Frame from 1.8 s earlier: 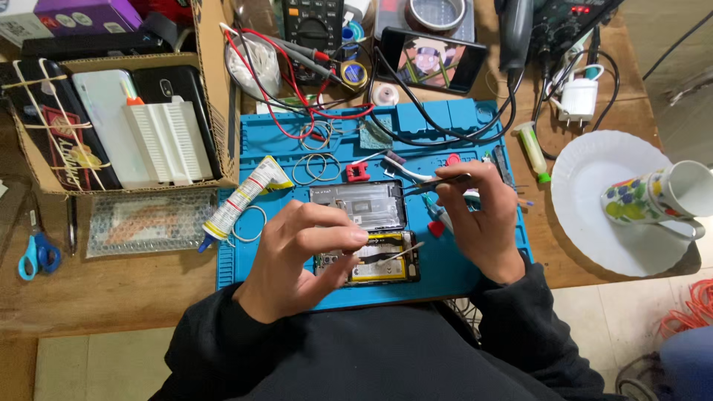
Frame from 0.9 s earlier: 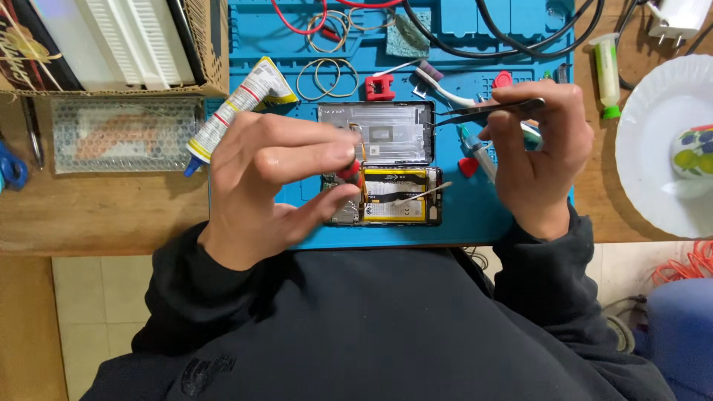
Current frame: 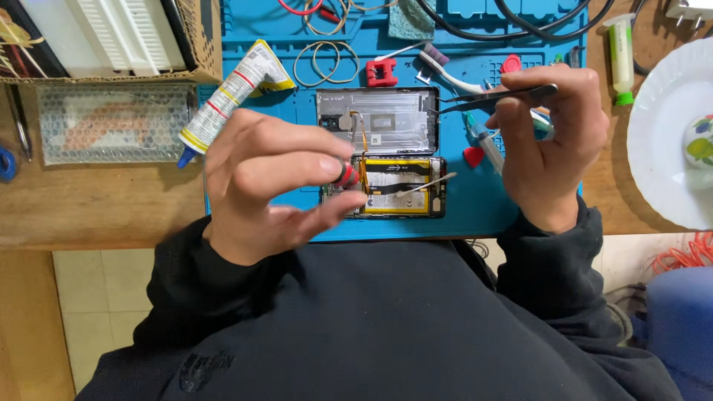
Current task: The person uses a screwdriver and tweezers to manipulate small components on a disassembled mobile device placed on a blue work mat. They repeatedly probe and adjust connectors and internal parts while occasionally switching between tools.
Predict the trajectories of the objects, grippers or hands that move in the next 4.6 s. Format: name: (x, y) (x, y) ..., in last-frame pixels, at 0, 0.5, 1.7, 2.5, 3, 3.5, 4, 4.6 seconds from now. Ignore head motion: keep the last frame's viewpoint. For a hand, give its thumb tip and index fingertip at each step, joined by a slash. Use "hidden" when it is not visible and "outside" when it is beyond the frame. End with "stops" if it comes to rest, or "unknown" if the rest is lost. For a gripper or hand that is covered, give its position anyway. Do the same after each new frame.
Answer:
red and black precision screwdriver: (346, 176) (355, 177) (341, 157) (333, 155) (294, 126) (273, 112) (272, 109) (267, 109)
black metal tweezers: (495, 98) (494, 99) (495, 98) (494, 98) (494, 100) (506, 100) (481, 121) (451, 133)
left hand: (365, 196)/(323, 171) (356, 174)/(344, 169) (348, 165)/(320, 156) (344, 171)/(304, 150) (288, 137)/(228, 107) (255, 117)/(169, 92) (260, 117)/(167, 95) (253, 113)/(154, 99)
right hand: (510, 97)/(516, 84) (510, 100)/(515, 84) (510, 98)/(514, 84) (507, 101)/(514, 84) (507, 89)/(514, 87) (512, 100)/(519, 88) (499, 115)/(504, 109) (456, 136)/(472, 121)

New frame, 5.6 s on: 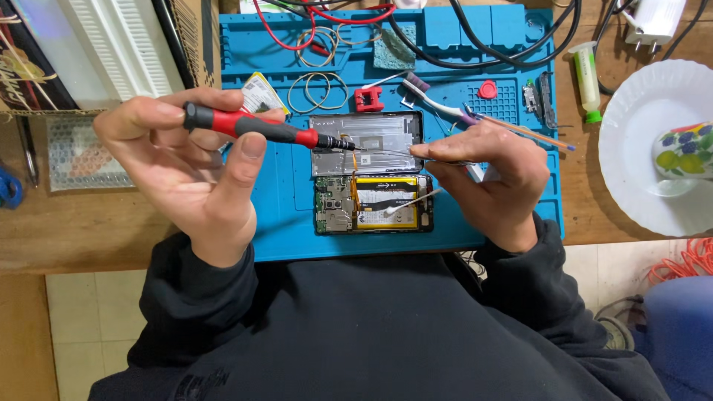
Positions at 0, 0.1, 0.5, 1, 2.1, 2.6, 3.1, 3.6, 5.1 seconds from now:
red and black precision screwdriver: (267, 130) (267, 131) (263, 129) (263, 131) (239, 138) (245, 140) (261, 144) (287, 154) (298, 159)
black metal tweezers: (414, 155) (414, 155) (412, 154) (413, 150) (403, 91) (401, 90) (448, 88) (498, 64) (491, 80)
left hand: (255, 133)/(171, 119) (255, 132)/(172, 121) (244, 130)/(168, 120) (247, 134)/(166, 120) (232, 146)/(144, 141) (243, 148)/(151, 142) (264, 150)/(199, 129) (291, 162)/(245, 137) (302, 170)/(262, 147)
right hand: (427, 156)/(439, 150) (428, 155)/(439, 148) (429, 153)/(441, 148) (430, 148)/(440, 146) (399, 94)/(409, 90) (395, 93)/(401, 87) (446, 76)/(445, 64) (494, 66)/(475, 51) (475, 89)/(478, 81)

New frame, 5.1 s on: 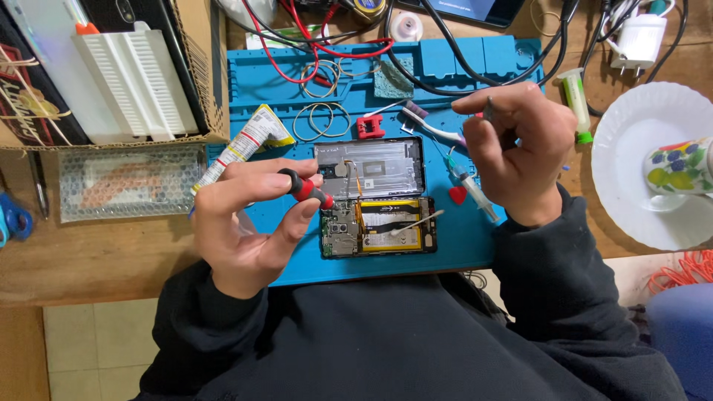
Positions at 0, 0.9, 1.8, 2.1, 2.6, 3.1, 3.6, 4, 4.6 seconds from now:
red and black precision screwdriver: (310, 192) (311, 193) (304, 198) (298, 192) (291, 201) (320, 207) (322, 213) stops
black metal tweezers: (488, 113) (483, 116) (466, 128) (482, 131) (492, 115) (506, 167) (499, 156) (496, 157) (491, 157)
left hand: (313, 201)/(277, 183) (317, 203)/(280, 187) (306, 204)/(272, 186) (297, 195)/(266, 177) (297, 207)/(266, 190) (333, 218)/(305, 204) (337, 226)/(308, 210) stops
right hand: (474, 122)/(476, 112) (467, 127)/(464, 115) (429, 138)/(473, 149) (445, 126)/(485, 144) (468, 120)/(464, 122) (475, 161)/(475, 160) (470, 147)/(467, 152) (467, 146)/(462, 150) (464, 150)/(462, 152)

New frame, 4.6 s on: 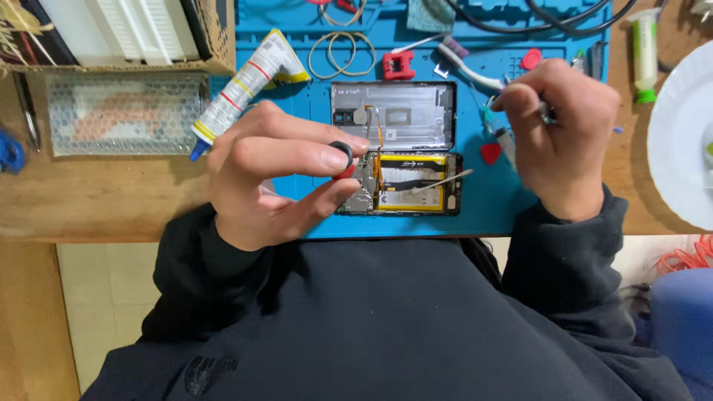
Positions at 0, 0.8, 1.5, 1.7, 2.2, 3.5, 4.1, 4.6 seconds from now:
red and black precision screwdriver: (344, 166) (359, 204) (374, 210) (365, 211) (342, 203) (357, 200) (354, 205) (350, 201)
black metal tweezers: (543, 110) (526, 121) (494, 151) (508, 138) (505, 135) stops
left hand: (355, 180)/(327, 162) (351, 203)/(357, 190) (366, 223)/(372, 207) (353, 217)/(354, 211) (358, 215)/(326, 208) (362, 232)/(341, 206) (352, 216)/(340, 211) (362, 219)/(335, 209)
right hand: (513, 99)/(504, 104) (496, 110)/(493, 120) (462, 138)/(469, 146) (475, 127)/(478, 133) (469, 129)/(477, 130) (468, 128)/(479, 129) (469, 126)/(480, 130) (466, 129)/(474, 128)

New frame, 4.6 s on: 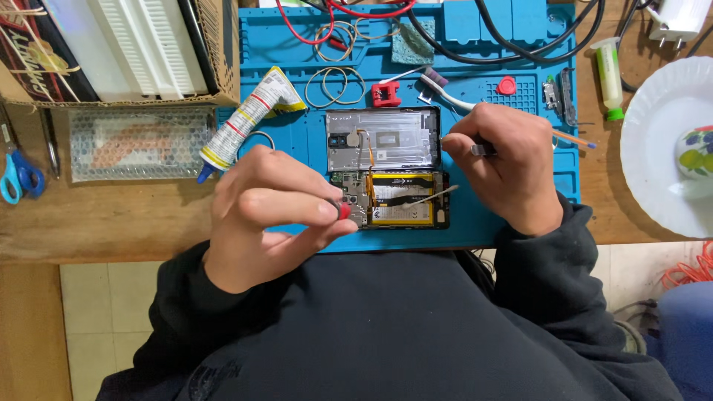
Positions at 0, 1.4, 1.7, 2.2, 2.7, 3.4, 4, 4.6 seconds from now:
red and black precision screwdriver: (340, 209) (356, 218) (356, 215) (354, 216) (345, 220) (350, 221) (336, 222) (344, 228)
left hand: (352, 226)/(326, 216) (352, 216)/(342, 222) (349, 214)/(339, 219) (347, 211)/(340, 216) (334, 218)/(328, 227) (334, 221)/(333, 225) (339, 216)/(320, 228) (330, 251)/(330, 235)

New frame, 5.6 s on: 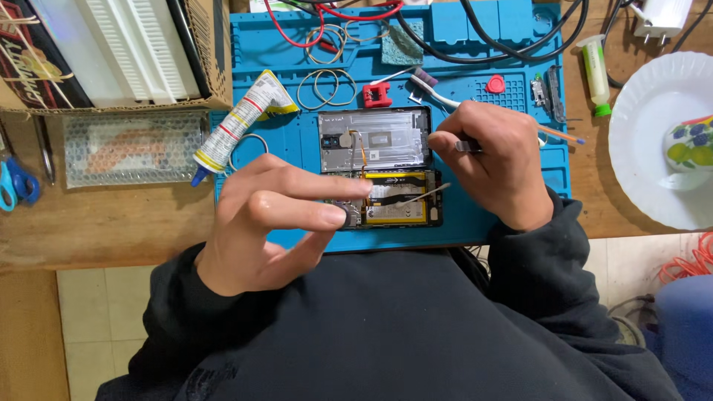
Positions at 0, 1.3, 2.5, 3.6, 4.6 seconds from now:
red and black precision screwdriver: (344, 214) (336, 202) (326, 199) stops
left hand: (332, 218)/(330, 224) (341, 199)/(321, 201) (330, 206)/(303, 195) (332, 206)/(307, 199) (330, 209)/(305, 201)

